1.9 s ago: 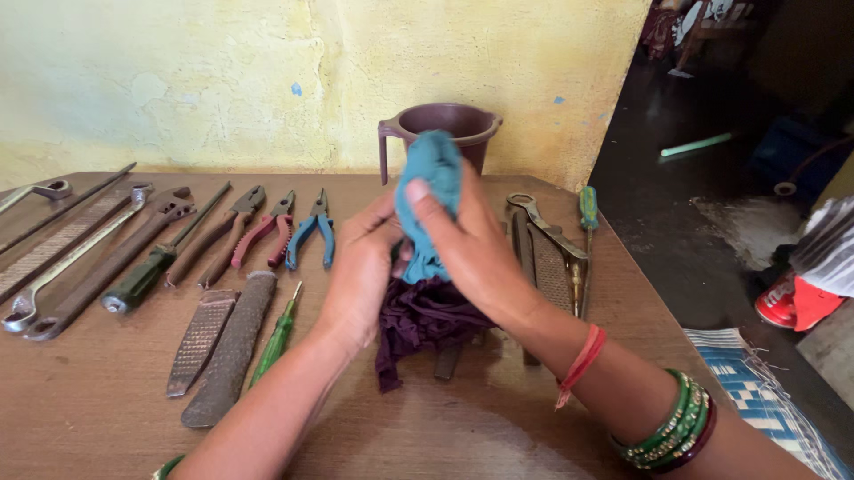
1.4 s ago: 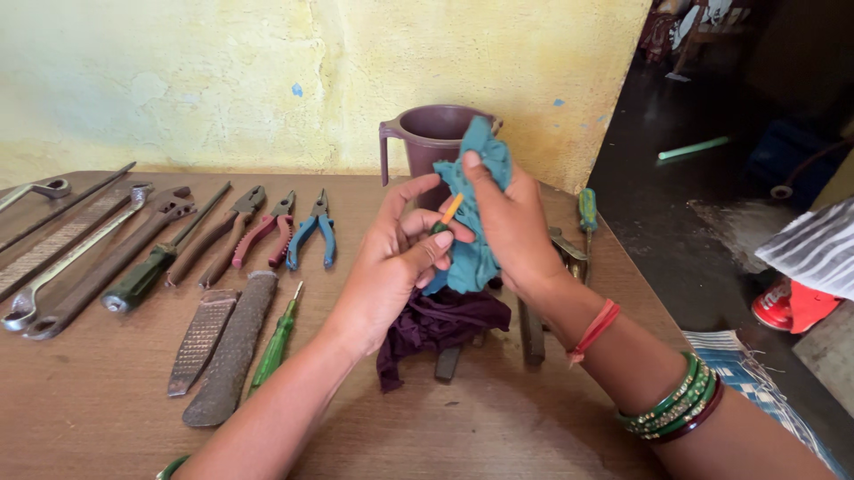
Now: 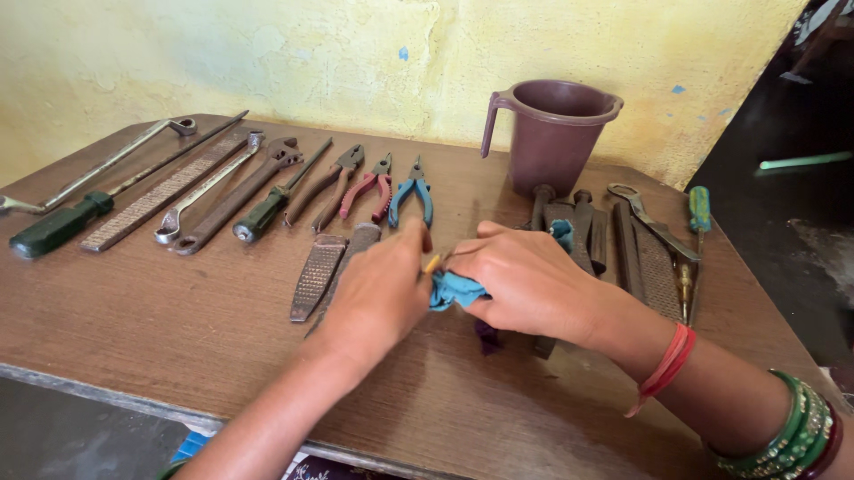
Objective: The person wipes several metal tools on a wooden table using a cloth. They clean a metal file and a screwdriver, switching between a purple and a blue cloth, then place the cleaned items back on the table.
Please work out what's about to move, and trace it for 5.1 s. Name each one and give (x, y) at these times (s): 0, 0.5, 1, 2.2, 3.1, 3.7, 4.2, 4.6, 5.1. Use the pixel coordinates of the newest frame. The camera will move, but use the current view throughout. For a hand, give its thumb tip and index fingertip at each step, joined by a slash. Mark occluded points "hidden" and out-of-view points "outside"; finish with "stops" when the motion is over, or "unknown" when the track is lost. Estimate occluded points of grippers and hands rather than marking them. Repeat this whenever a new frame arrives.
teal blue cloth: (456, 289) (454, 307) (548, 223) (675, 340) stops
purple cloth: (488, 335) (488, 335) (488, 335) (616, 213) (615, 207) (594, 179) (591, 164) (565, 188) (543, 191)
small green screwdriver with yellow shaft: (431, 268) hidden hidden (452, 270) stops
short flat metal file: hidden (580, 248) (580, 248) (580, 248) (535, 238) (561, 252) (545, 230) (543, 256) (534, 252)
left hand: (421, 269)/(418, 249) (410, 284)/(414, 266) (457, 270)/(454, 241) (602, 187)/(604, 159) (560, 231)/(556, 205) (545, 156)/(571, 259) (499, 145)/(570, 193) (534, 154)/(581, 220) (502, 146)/(564, 197)
right hand: (464, 300)/(455, 287) (462, 313)/(452, 297) (512, 208)/(527, 209) (626, 152)/(598, 148) (645, 157)/(593, 165) (574, 186)/(588, 151) (576, 182)/(597, 137) (561, 198)/(553, 165) (546, 223)/(525, 181)

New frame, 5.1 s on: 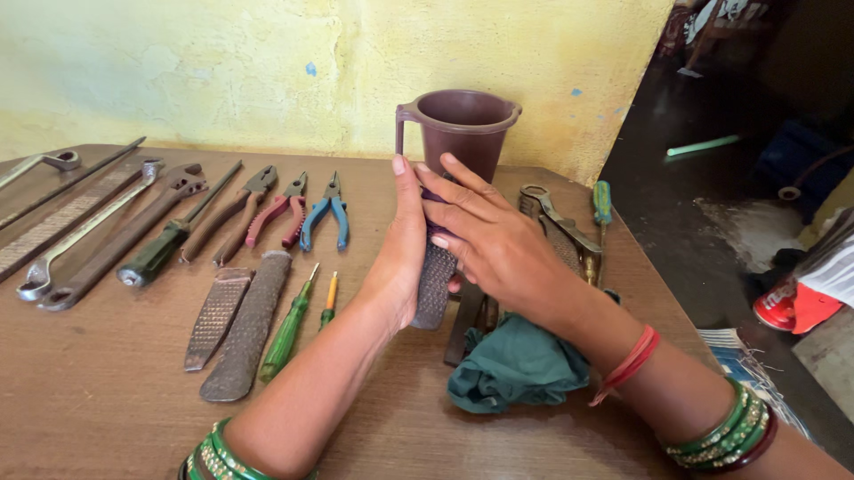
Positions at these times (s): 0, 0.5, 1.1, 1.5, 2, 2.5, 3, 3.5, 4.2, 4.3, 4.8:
purple cloth: (435, 208) (518, 185) (445, 268) (418, 220) (454, 243) (443, 223) (519, 181) (453, 206) (446, 226) (453, 206) (478, 190)
short flat metal file: (435, 269) (438, 243) (415, 233) (421, 238) (378, 208) (405, 196) (452, 205) (408, 189) (408, 200) (416, 204) (449, 215)
left hand: (392, 164)/(465, 208) (427, 185)/(465, 198) (388, 181)/(428, 183) (385, 177)/(420, 176) (323, 168)/(359, 159) (368, 166)/(406, 153) (443, 191)/(429, 164) (417, 176)/(421, 177) (411, 182)/(415, 183) (414, 188)/(419, 189) (420, 189)/(427, 192)
right hand: (441, 239)/(416, 199) (501, 166)/(516, 148) (426, 289)/(422, 270) (430, 226)/(416, 184) (452, 252)/(439, 213) (429, 235)/(447, 207) (510, 178)/(515, 178) (450, 218)/(460, 178) (446, 238)/(444, 178) (454, 219)/(457, 172) (480, 192)/(474, 142)

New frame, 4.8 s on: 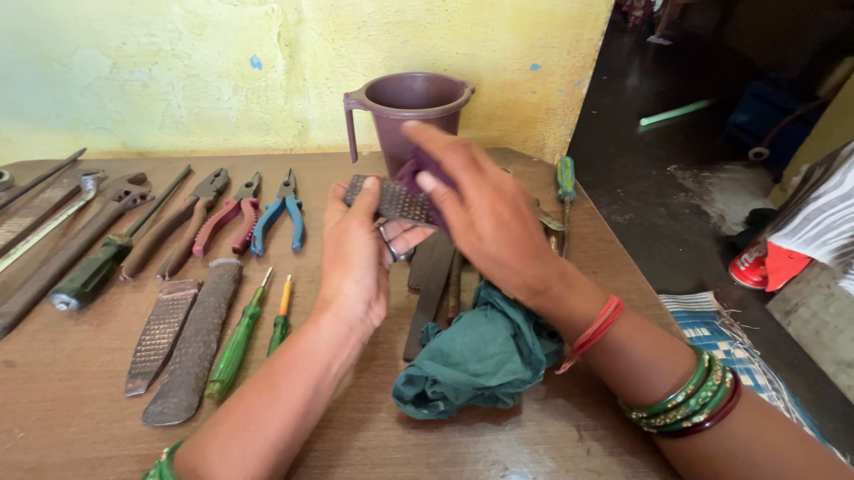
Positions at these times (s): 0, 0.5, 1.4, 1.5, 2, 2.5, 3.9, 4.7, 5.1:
purple cloth: (423, 176) (424, 182) (445, 173) (443, 171) (408, 196) (407, 205) (455, 186) (455, 174) (421, 189)
short flat metal file: (404, 204) (417, 211) (435, 214) (433, 212) (406, 216) (381, 193) (419, 213) (424, 212) (414, 217)
left hand: (369, 179)/(379, 181) (382, 175)/(406, 181) (397, 179)/(430, 179) (395, 176)/(427, 177) (366, 165)/(425, 192) (351, 176)/(379, 177) (355, 180)/(385, 181) (361, 184)/(390, 183) (378, 177)/(424, 192)
right hand: (427, 178)/(413, 124) (426, 189)/(423, 166) (435, 168)/(443, 164) (432, 169)/(438, 157) (407, 203)/(395, 167) (408, 215)/(396, 156) (443, 174)/(448, 163) (446, 166)/(454, 153) (417, 196)/(428, 176)

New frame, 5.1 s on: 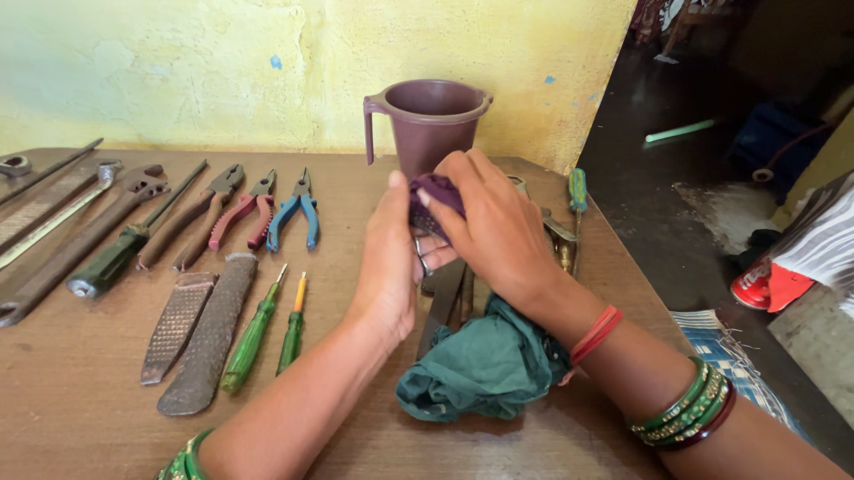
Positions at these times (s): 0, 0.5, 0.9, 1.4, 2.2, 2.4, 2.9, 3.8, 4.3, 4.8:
purple cloth: (438, 195) (416, 222) (472, 175) (433, 225) (422, 201) (422, 194) (425, 199) (423, 207) (423, 213) (489, 191)
short flat metal file: (428, 223) (392, 191) (450, 216) (390, 196) (392, 189) (394, 192) (398, 197) (404, 190) (399, 195) (448, 227)
left hand: (395, 181)/(439, 198) (365, 170)/(394, 168) (385, 169)/(406, 172) (324, 170)/(383, 161) (366, 169)/(407, 169) (365, 174)/(424, 184) (373, 187)/(422, 173) (383, 173)/(428, 168) (375, 188)/(416, 180) (375, 188)/(411, 176)
right hand: (433, 202)/(445, 182) (416, 237)/(415, 191) (454, 168)/(457, 160) (420, 230)/(426, 192) (412, 206)/(422, 169) (420, 204)/(437, 178) (420, 204)/(432, 177) (424, 221)/(422, 197) (424, 225)/(410, 202) (495, 119)/(497, 146)

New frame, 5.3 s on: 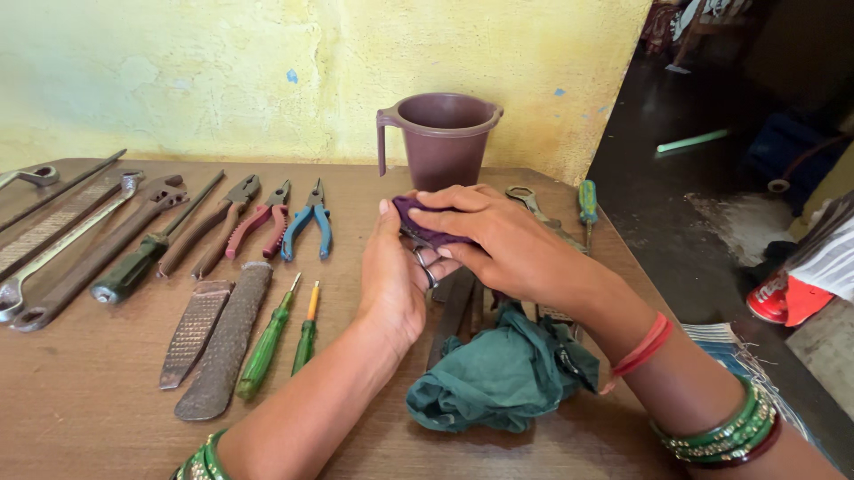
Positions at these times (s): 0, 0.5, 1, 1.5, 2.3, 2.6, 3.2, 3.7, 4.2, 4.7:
purple cloth: (427, 224) (486, 183) (441, 228) (465, 194) (474, 182) (426, 233) (417, 226) (458, 212) (441, 192) (426, 205)
short flat metal file: (416, 239) (474, 253) (466, 265) (439, 230) (456, 244) (414, 244) hidden hidden hidden (416, 227)
left hand: (383, 205)/(423, 202) (388, 203)/(425, 193) (406, 205)/(442, 217) (369, 196)/(405, 188) (383, 205)/(421, 202) (387, 201)/(426, 209) (379, 191)/(420, 190) (418, 190)/(467, 200) (413, 198)/(445, 212) (394, 182)/(428, 194)
right hand: (452, 251)/(415, 215) (499, 152)/(504, 102) (448, 245)/(427, 215) (454, 210)/(446, 162) (474, 185)/(467, 135) (436, 261)/(407, 213) (420, 250)/(397, 197) (450, 206)/(436, 183) (437, 222)/(409, 178) (432, 226)/(427, 196)

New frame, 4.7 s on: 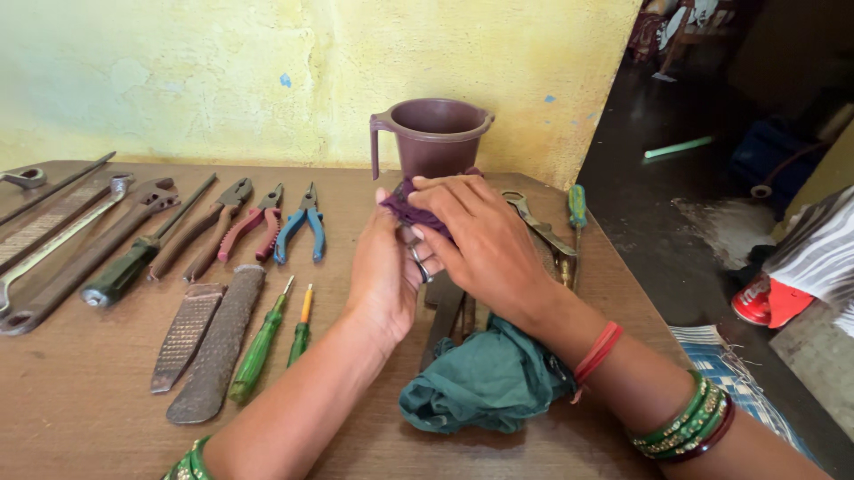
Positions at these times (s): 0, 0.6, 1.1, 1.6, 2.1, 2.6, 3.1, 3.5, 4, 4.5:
purple cloth: (416, 207) (443, 226) (466, 202) (465, 232) (418, 225) (453, 210) (473, 232) (478, 182) (487, 207) (471, 206)
short flat metal file: (407, 229) (416, 218) (462, 249) (400, 212) (394, 204) (415, 219) (418, 217) (435, 262) (443, 280) (439, 281)
left hand: (385, 184)/(418, 196) (382, 200)/(422, 193) (405, 205)/(444, 211) (331, 190)/(366, 177) (368, 197)/(403, 195) (353, 193)/(385, 181) (384, 183)/(390, 172) (460, 214)/(465, 205) (475, 231)/(474, 232) (456, 209)/(468, 214)
right hand: (422, 228)/(417, 198) (430, 232)/(430, 210) (444, 201)/(451, 189) (450, 251)/(445, 231) (421, 245)/(407, 193) (448, 222)/(445, 179) (456, 244)/(454, 216) (475, 185)/(475, 166) (463, 204)/(453, 197) (463, 199)/(444, 186)

